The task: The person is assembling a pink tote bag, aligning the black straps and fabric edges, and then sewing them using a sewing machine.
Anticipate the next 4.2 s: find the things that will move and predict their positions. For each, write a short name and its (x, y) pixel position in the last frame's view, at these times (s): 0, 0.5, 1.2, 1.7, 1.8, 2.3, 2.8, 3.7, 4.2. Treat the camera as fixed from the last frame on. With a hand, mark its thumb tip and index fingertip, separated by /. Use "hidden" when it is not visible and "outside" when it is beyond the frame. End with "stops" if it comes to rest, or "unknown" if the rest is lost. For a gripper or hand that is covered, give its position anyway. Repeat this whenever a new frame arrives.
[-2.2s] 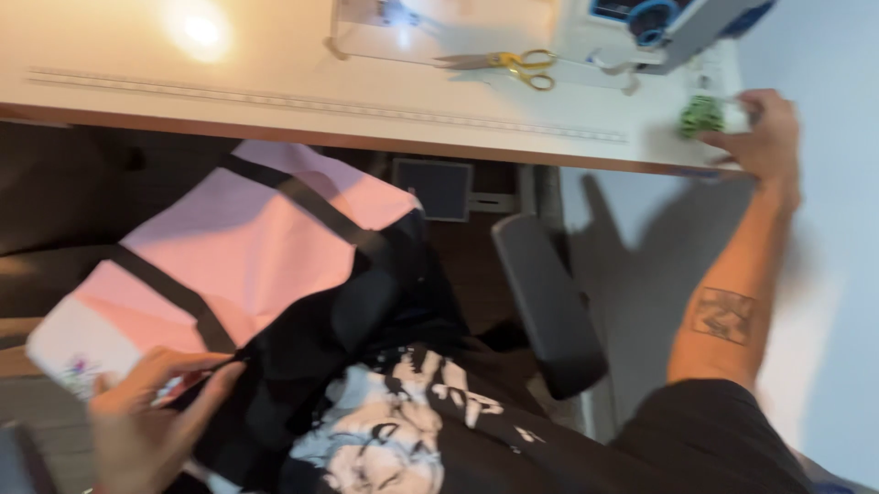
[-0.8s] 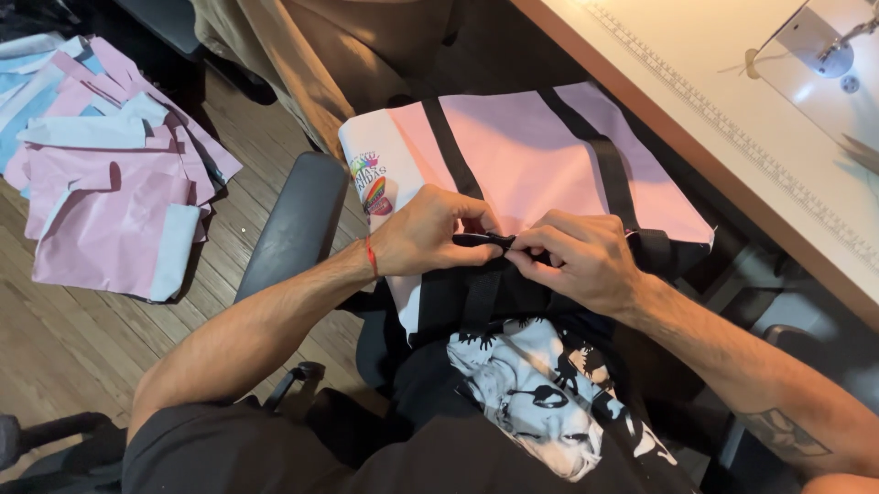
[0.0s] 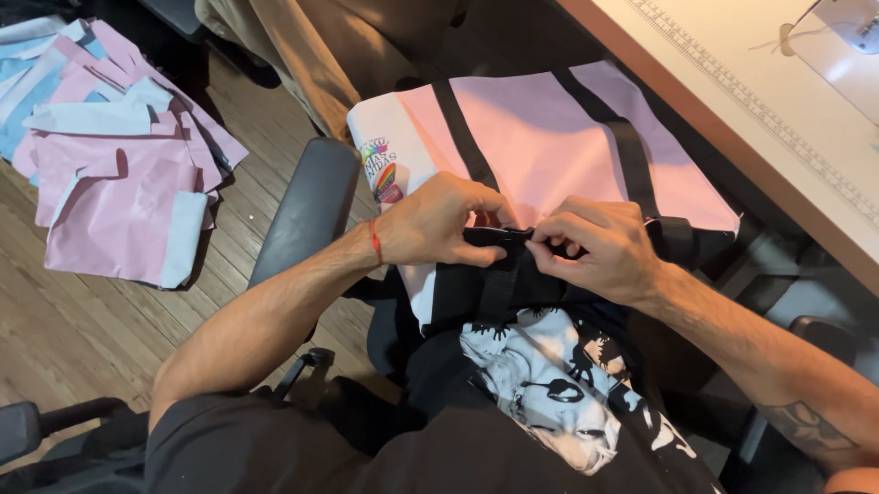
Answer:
pink, blue and black tote bag with black straps: (536, 195) (529, 198) (524, 197) (523, 194) (522, 194) (519, 188) (517, 169) (540, 146) (550, 145)
left hand: (499, 256)/(512, 229) (500, 264)/(514, 236) (507, 255)/(510, 237) (508, 256)/(506, 239) (509, 259)/(506, 240) (504, 258)/(501, 240) (509, 277)/(499, 241) (480, 254)/(478, 231) (472, 262)/(476, 250)
right hand: (537, 246)/(540, 237) (533, 255)/(537, 229) (530, 253)/(541, 237) (531, 250)/(531, 229) (531, 250)/(532, 231) (533, 253)/(532, 235) (534, 255)/(533, 241) (562, 266)/(544, 252) (561, 266)/(548, 253)

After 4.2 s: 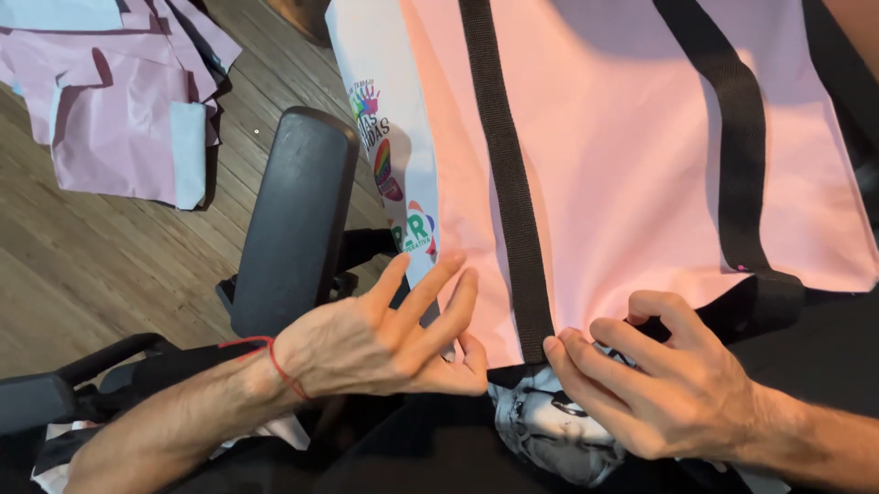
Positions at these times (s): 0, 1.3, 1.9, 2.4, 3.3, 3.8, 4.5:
pink, blue and black tote bag with black straps: (604, 172) (614, 193) (635, 188) (655, 163) (675, 192) (638, 217) (622, 168)
left hand: (453, 341)/(459, 334) (483, 370)/(487, 289) (486, 189)/(473, 150) (489, 323)/(464, 124) (561, 295)/(549, 273) (628, 122)/(614, 84) (495, 214)/(508, 212)
right hand: (574, 359)/(560, 342) (576, 359)/(585, 348) (578, 368)/(604, 384) (575, 375)/(575, 367) (607, 284)/(600, 254) (655, 80)/(659, 46) (742, 50)/(762, 16)

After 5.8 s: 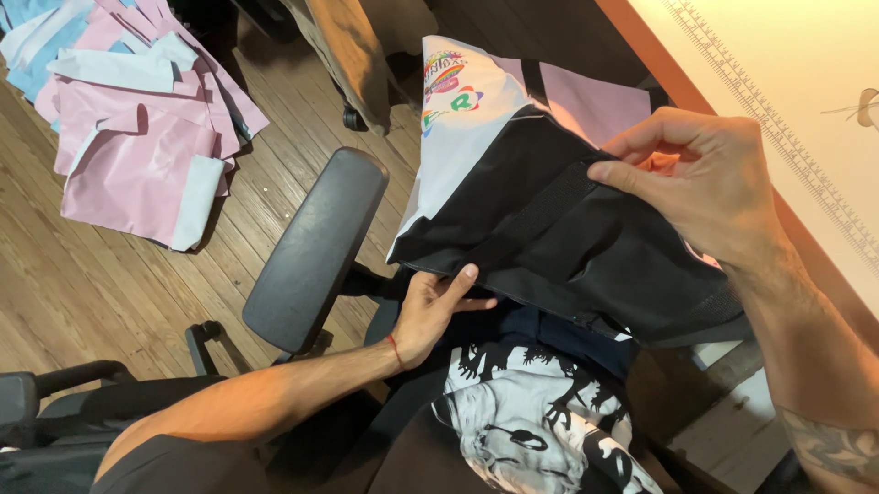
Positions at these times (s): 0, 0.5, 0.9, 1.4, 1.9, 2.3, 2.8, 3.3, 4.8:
pink, blue and black tote bag with black straps: (570, 199) (585, 193) (597, 197) (594, 197) (599, 193) (595, 192) (589, 194) (583, 192) (604, 143)
left hand: (471, 266)/(461, 297) (548, 261)/(562, 217) (560, 180)/(560, 165) (551, 185)/(555, 169) (547, 199)/(551, 182) (549, 209)/(554, 191) (542, 217)/(541, 192) (549, 213)/(541, 193) unknown
right hand: (601, 169)/(609, 154) (581, 177)/(591, 157) (573, 188)/(609, 166) (574, 211)/(595, 176) (573, 212)/(582, 189) (571, 216)/(579, 196) (575, 218)/(582, 205) (575, 220)/(580, 204) outside

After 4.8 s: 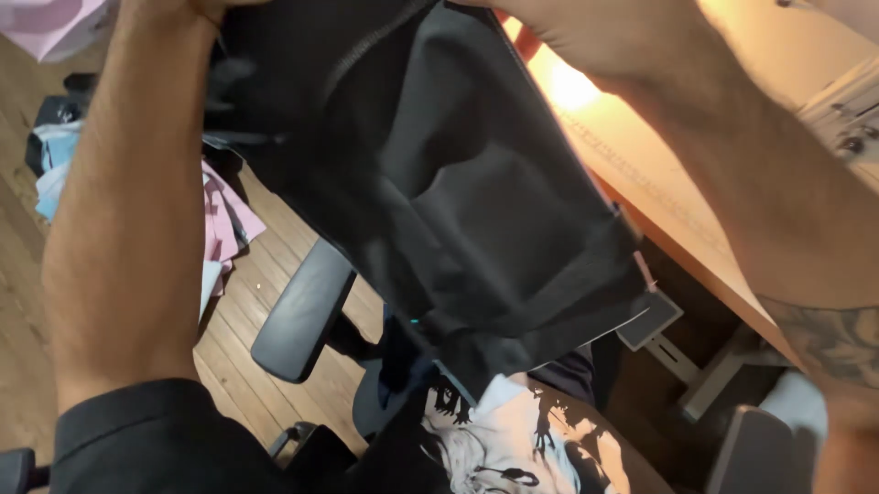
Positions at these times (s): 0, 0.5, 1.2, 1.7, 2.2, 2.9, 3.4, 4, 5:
pink, blue and black tote bag with black straps: (446, 178) (430, 91) (520, 82) (523, 90) (520, 67) (546, 55) (551, 46) (548, 59) (531, 75)
right hand: (514, 25)/(527, 15) outside (662, 106)/(655, 114) (654, 122)/(674, 121) (648, 130)/(664, 116) (644, 140)/(674, 114) (648, 139)/(671, 119) (648, 148)/(674, 120) (653, 149)/(678, 113)

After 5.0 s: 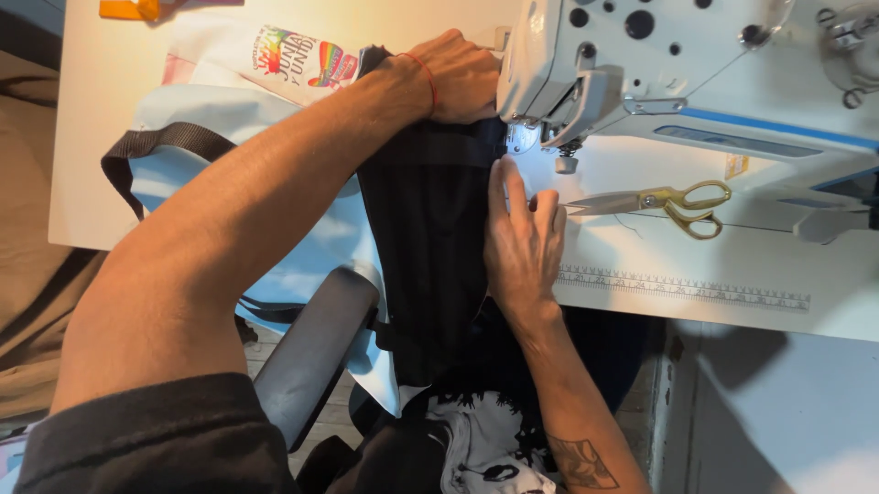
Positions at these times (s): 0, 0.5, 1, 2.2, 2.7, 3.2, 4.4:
left hand: (495, 101)/(480, 88) (486, 97)/(483, 93) (494, 94)/(487, 88) (493, 200)/(499, 163) (485, 199)/(490, 152) (478, 194)/(485, 150) (462, 198)/(483, 156)
right hand: (506, 214)/(503, 166) (505, 205)/(500, 162) (497, 201)/(499, 160) (500, 204)/(502, 167) (508, 201)/(499, 156) (599, 225)/(626, 194) (737, 269)/(762, 237)

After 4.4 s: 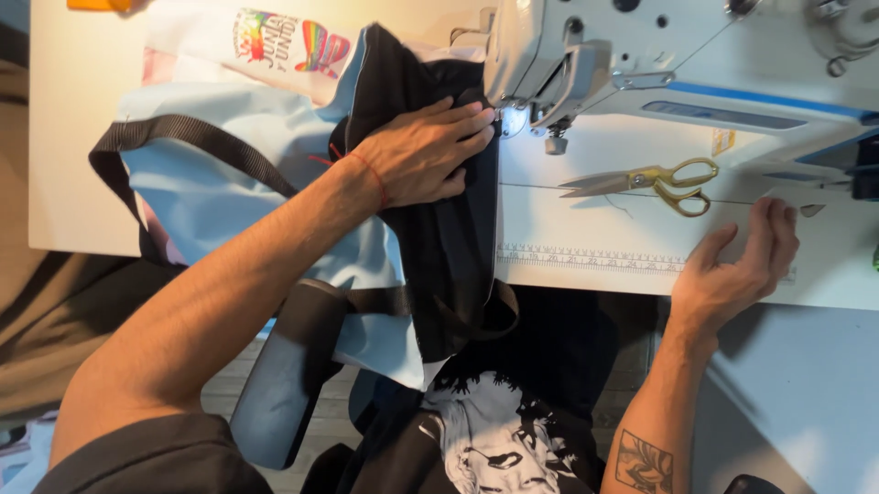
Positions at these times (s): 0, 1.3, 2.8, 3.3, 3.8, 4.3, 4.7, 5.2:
pink, blue and black tote bag with black straps: (323, 185) (321, 176) (307, 177) (311, 174) (310, 177) stops
gray sewing machine reverse lever: (797, 200) (818, 190) (795, 194) (787, 200) (769, 208) (773, 202) (776, 200) (779, 195)
left hand: (463, 174)/(483, 132) (457, 158)/(484, 113) (483, 183)/(485, 81) (486, 184)/(487, 80) (485, 184)/(486, 80) (487, 188)/(483, 86) (489, 193)/(482, 93) (487, 200)/(485, 87)
right hand: (735, 237)/(759, 204) (725, 241)/(804, 203) (705, 238)/(778, 204) (704, 229)/(779, 206) (719, 245)/(751, 209) (718, 242)/(752, 204) stops

